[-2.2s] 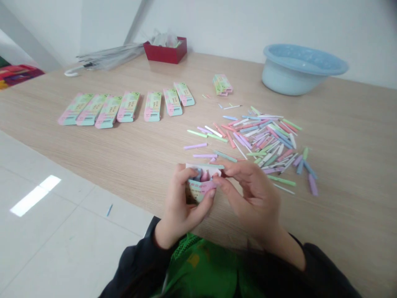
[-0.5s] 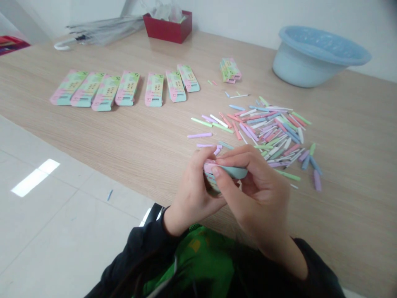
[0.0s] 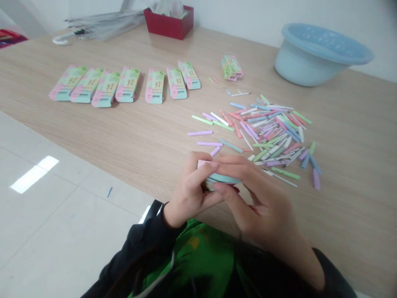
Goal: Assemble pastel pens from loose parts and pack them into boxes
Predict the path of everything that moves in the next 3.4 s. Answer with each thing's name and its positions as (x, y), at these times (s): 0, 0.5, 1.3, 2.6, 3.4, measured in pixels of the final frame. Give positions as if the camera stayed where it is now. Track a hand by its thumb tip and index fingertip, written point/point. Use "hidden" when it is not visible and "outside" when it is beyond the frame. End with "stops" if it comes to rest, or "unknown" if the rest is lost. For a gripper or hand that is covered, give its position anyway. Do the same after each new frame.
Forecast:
pastel pen box: (217, 176) (221, 175) (215, 173) (214, 184) (214, 179)
left hand: (229, 189)/(222, 164) (234, 183)/(231, 166) (230, 181)/(227, 171) (210, 190)/(218, 183) (210, 170)/(218, 179)
right hand: (217, 187)/(206, 178) (234, 177)/(228, 166) (229, 187)/(227, 176) (219, 196)/(220, 192) unknown

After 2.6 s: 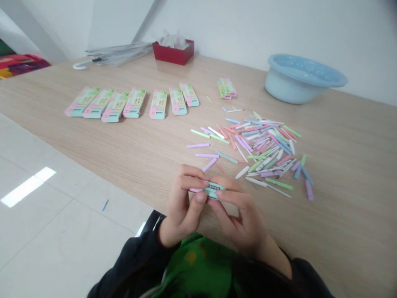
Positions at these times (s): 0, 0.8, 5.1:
pastel pen box: (189, 94) (189, 94) (195, 80)
left hand: (204, 196)/(211, 190) (205, 178)/(211, 186) (162, 152)/(168, 150)

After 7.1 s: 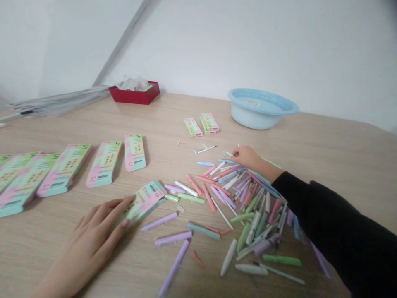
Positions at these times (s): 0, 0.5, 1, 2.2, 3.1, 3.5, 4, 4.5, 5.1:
pastel pen box: (138, 207) (128, 218) stops
green pen barrel: (231, 155) (222, 169) (158, 266) (137, 269) (167, 250) (163, 260) outside outside outside
green tapered pen section: (191, 198) (191, 198) (191, 199) hidden (125, 281) stops
left hand: (125, 221)/(133, 199) (137, 241)/(143, 208) (143, 285)/(167, 254) (142, 256)/(153, 276) (170, 255)/(177, 251) (168, 266)/(174, 268) outside outside outside/(212, 289)
right hand: (228, 158)/(230, 155) (233, 173)/(222, 168) (205, 221)/(201, 219) (185, 204)/(185, 208) (168, 260)/(161, 266) (166, 271)/(157, 286) outside (268, 287)/(265, 288) (264, 268)/(262, 268)

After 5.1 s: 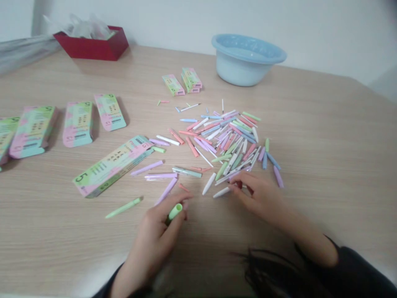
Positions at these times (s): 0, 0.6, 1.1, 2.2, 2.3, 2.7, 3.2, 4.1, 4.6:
green pen barrel: (175, 212) (171, 211) (170, 211) (168, 205) (170, 206) (170, 202) (172, 212) (175, 219) (155, 189)
thin white pen refill: hidden hidden hidden hidden hidden hidden (201, 198) (199, 216) (213, 202)
left hand: (185, 205)/(192, 200) (174, 209)/(184, 195) (172, 210)/(180, 193) (174, 206)/(181, 190) (173, 207)/(180, 191) (174, 201)/(181, 187) (189, 208)/(195, 212) (194, 215)/(198, 231) (158, 191)/(164, 205)
right hand: (233, 185)/(232, 187) (223, 144)/(216, 147) (231, 152)/(227, 156) (221, 162)/(220, 167) (219, 164)/(220, 167) (215, 161)/(217, 166) (209, 197)/(201, 205) (203, 213)/(196, 226) (211, 205)/(210, 211)

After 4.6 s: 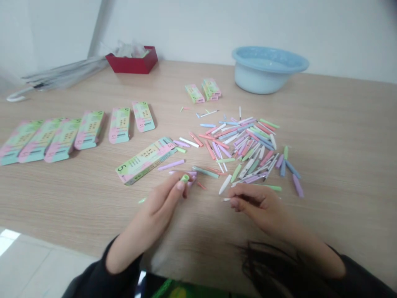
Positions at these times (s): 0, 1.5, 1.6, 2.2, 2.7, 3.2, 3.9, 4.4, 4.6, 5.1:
green pen barrel: (184, 180) (188, 159) stops
white pen barrel: (189, 142) (190, 122) (189, 125) (215, 194) (221, 201) (219, 190) (233, 189) (218, 175) (215, 175) (219, 179)
thin white pen refill: (231, 199) (236, 200) (235, 202) (230, 208) (231, 209) (228, 199) (237, 193) (247, 188) (248, 188) (241, 186)
left hand: (186, 183)/(189, 195) (196, 119)/(193, 123) (196, 120)/(193, 126) (214, 198)/(220, 197) (218, 204)/(225, 202) (214, 194)/(225, 190) (232, 191)/(241, 192) (217, 178)/(221, 174) (211, 176)/(221, 170) (216, 181)/(221, 176)
right hand: (229, 202)/(227, 208) (238, 202)/(232, 207) (238, 202)/(232, 208) (235, 210)/(223, 214) (228, 210)/(226, 212) (231, 204)/(226, 203) (249, 192)/(239, 187) (249, 193)/(242, 185) (249, 190)/(239, 187) (239, 190)/(230, 181)

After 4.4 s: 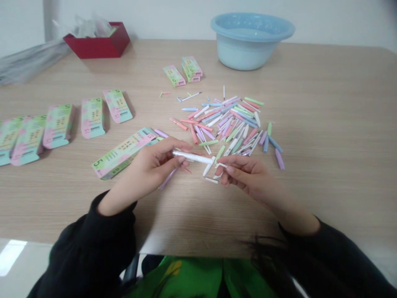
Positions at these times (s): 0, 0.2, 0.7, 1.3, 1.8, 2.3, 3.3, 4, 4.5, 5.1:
white pen barrel: (193, 156) (192, 158) (194, 160) (197, 160) (187, 153) (181, 147) (176, 175) (173, 166) (176, 169) (194, 175)
thin white pen refill: (223, 166) (224, 166) (221, 166) (219, 165) (224, 154) (226, 151) (205, 166) hidden hidden (216, 158)
left hand: (191, 160)/(196, 155) (187, 159)/(198, 151) (191, 162)/(195, 157) (192, 161)/(201, 156) (178, 148)/(181, 162) (174, 147)/(175, 153) (203, 172)/(206, 179) (203, 167)/(201, 176) (203, 168)/(200, 179) (211, 180)/(209, 176)
right hand: (225, 170)/(219, 164) (225, 167)/(217, 166) (218, 169)/(210, 162) (215, 165)/(212, 168) (227, 155)/(218, 154) (226, 155)/(220, 152) (208, 167)/(197, 169) (217, 151)/(209, 150) (207, 167)/(200, 166) (213, 161)/(212, 165)

